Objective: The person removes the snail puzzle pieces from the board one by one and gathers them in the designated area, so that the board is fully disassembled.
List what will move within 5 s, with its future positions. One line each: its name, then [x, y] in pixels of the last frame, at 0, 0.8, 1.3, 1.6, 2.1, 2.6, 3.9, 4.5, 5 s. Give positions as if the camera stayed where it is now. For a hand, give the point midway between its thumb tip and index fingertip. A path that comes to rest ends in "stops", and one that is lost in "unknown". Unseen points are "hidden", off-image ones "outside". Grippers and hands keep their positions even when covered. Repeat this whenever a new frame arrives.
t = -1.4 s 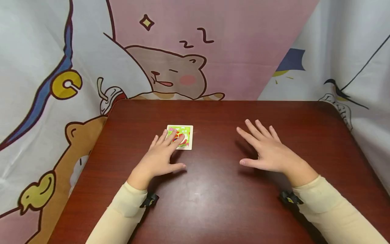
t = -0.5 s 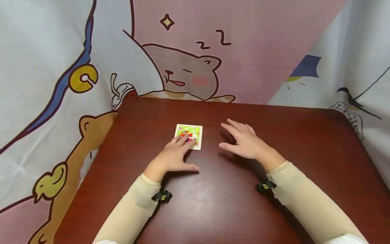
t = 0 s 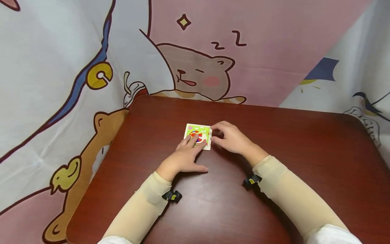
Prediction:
green corner puzzle piece with pink patch: [191, 128] [191, 128] [191, 128] [191, 128] [191, 128] [191, 128] [191, 127] [193, 126] [207, 126]
right hand: [215, 133] [200, 129] [196, 128] [195, 128] [196, 128] [196, 128] [197, 128] [198, 126] [212, 127]

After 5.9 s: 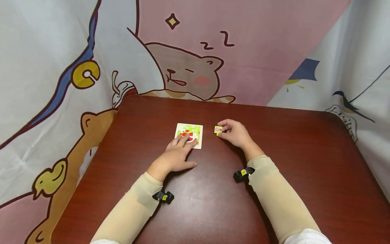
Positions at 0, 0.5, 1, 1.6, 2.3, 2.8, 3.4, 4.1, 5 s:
left hand: [201, 152] [200, 151] [183, 137] stops
right hand: [223, 130] [223, 131] [223, 131] [222, 130] [223, 128] [208, 123] [195, 131] stops

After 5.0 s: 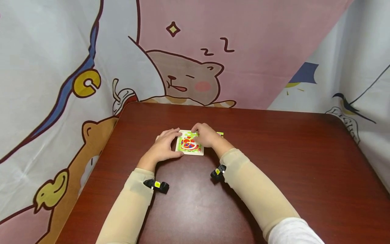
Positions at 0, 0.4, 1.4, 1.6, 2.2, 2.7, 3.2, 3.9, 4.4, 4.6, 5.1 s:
green edge puzzle piece with two tabs: [191, 135] [192, 135] [192, 134] [192, 135] [193, 135] [196, 133] [204, 127] [231, 133] [232, 136] stops
right hand: [197, 136] [197, 136] [198, 136] [198, 136] [197, 136] [198, 134] [212, 127] [239, 131] stops

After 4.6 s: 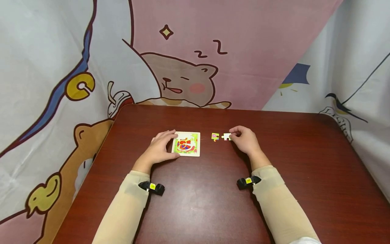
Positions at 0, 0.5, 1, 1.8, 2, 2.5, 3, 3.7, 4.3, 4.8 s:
right hand: [235, 134] [236, 132] [232, 123] [196, 135] [196, 135] [196, 138] [196, 138] [196, 137] [195, 137] [200, 137]

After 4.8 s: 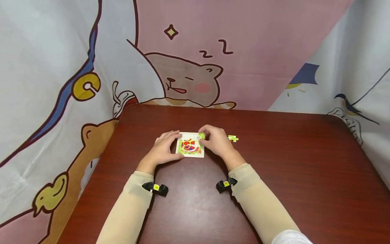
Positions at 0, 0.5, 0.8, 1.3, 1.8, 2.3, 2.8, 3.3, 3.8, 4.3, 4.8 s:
lime green corner puzzle piece: [202, 136] [235, 134] [246, 137] stops
right hand: [204, 137] [237, 136] [249, 139] [251, 140] [251, 139] [251, 137] [240, 133] [213, 134] [193, 137] [187, 141] [186, 144]

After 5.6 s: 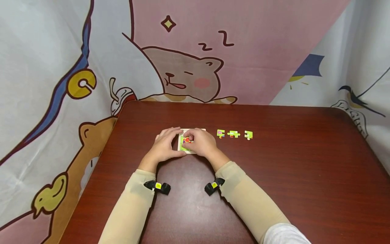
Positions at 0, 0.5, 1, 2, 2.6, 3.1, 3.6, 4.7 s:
red and green snail shell puzzle piece: [186, 140] [186, 140] [186, 139] [185, 139] [186, 139] [186, 138] [193, 137] [221, 142]
right hand: [188, 142] [188, 141] [188, 141] [188, 140] [187, 139] [187, 137] [195, 137] [225, 141]

